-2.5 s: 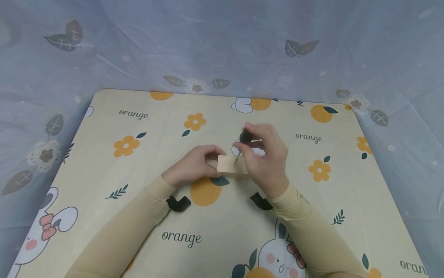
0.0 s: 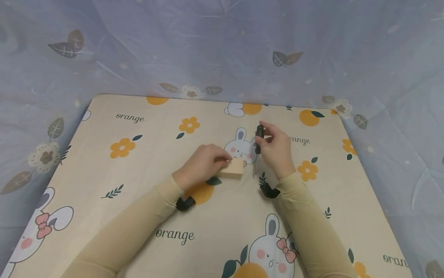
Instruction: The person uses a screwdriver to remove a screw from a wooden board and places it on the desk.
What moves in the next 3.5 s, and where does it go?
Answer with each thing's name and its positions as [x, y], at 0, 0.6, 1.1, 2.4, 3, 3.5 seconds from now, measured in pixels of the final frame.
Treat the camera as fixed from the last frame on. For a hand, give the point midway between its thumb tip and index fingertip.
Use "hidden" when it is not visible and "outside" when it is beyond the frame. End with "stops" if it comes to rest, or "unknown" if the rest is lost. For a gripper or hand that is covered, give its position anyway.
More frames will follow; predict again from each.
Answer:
black-handled screwdriver: [258, 148] [257, 152] [256, 154] [258, 162] stops
small metal screw: [230, 161] [228, 160] [229, 159] [196, 159] hidden hidden
left hand: [229, 161] [229, 163] [228, 160] [196, 153] [198, 159] [199, 160]
right hand: [257, 129] [255, 134] [254, 136] [255, 146] [251, 148] [251, 148]

